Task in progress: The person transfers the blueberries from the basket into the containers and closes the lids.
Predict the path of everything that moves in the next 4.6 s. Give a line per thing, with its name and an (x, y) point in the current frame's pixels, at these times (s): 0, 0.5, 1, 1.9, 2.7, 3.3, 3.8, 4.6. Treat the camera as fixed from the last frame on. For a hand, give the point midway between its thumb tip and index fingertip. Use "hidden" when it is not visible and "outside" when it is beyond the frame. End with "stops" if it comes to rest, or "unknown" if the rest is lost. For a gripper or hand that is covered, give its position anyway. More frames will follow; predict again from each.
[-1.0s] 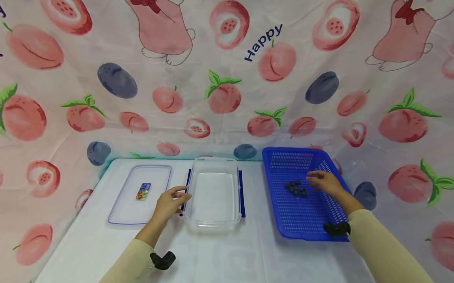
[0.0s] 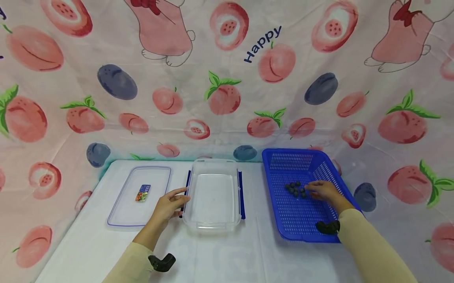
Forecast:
blueberry: (303, 195) (303, 195) (302, 194) (302, 195) (301, 196) (304, 196) (296, 190) (278, 187)
right hand: (308, 186) (306, 193) (307, 195) (307, 195) (305, 196) (304, 195) (298, 189) (279, 186)

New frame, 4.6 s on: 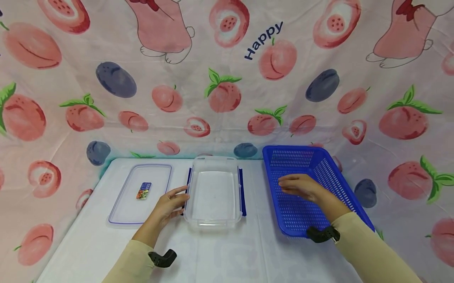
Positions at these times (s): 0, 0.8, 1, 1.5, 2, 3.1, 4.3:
blueberry: (279, 183) (251, 183) (247, 184) (239, 181) (233, 180) (228, 178) (216, 179)
right hand: (280, 182) (253, 183) (249, 183) (241, 179) (234, 179) (228, 176) (217, 176)

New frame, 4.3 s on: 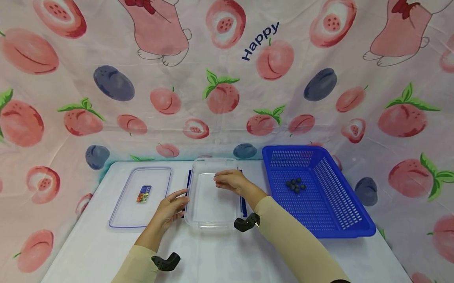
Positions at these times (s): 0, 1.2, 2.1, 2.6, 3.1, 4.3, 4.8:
blueberry: (215, 179) (208, 191) (210, 194) (196, 204) stops
right hand: (216, 177) (209, 189) (211, 189) (224, 166) (281, 150) (310, 184) (309, 185)

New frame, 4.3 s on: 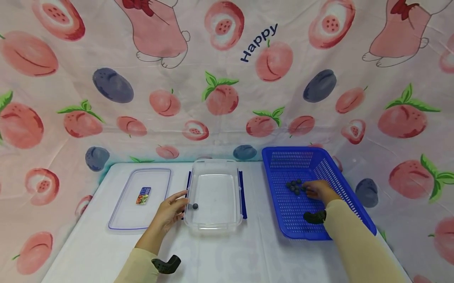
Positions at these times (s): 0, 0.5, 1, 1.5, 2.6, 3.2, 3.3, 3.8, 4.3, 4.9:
blueberry: (304, 188) (303, 188) (303, 187) (304, 188) (290, 182) (282, 182) (280, 182) (273, 182) (268, 181) (259, 179)
right hand: (310, 185) (309, 186) (310, 186) (305, 185) (292, 180) (283, 180) (281, 181) (275, 181) (270, 180) (261, 177)

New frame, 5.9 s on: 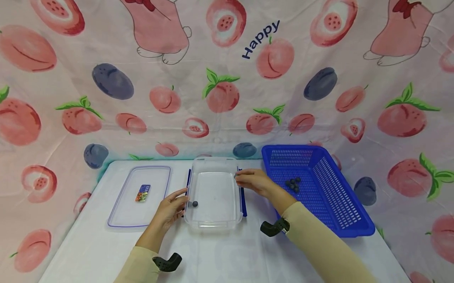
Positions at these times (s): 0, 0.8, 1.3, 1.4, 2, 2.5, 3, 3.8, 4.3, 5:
blueberry: (236, 177) (226, 176) (223, 178) (221, 178) (215, 181) (213, 182) (210, 187) (210, 192) stops
right hand: (238, 176) (228, 176) (224, 177) (223, 177) (216, 179) (213, 181) (211, 185) (211, 192) (211, 193) (242, 147)

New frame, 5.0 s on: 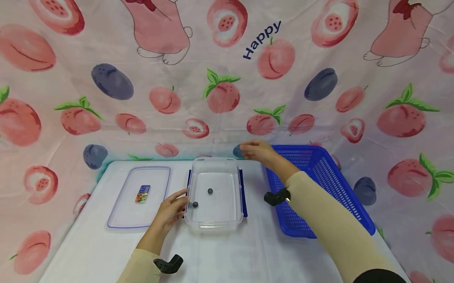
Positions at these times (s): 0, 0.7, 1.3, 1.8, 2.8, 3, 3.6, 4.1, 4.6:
blueberry: (298, 178) (298, 178) (298, 178) (298, 178) (298, 180) (298, 179) (300, 177) (300, 173) (291, 169)
right hand: (243, 147) (304, 159) (304, 173) (301, 177) (299, 178) (299, 178) (301, 177) (301, 171) (291, 166)

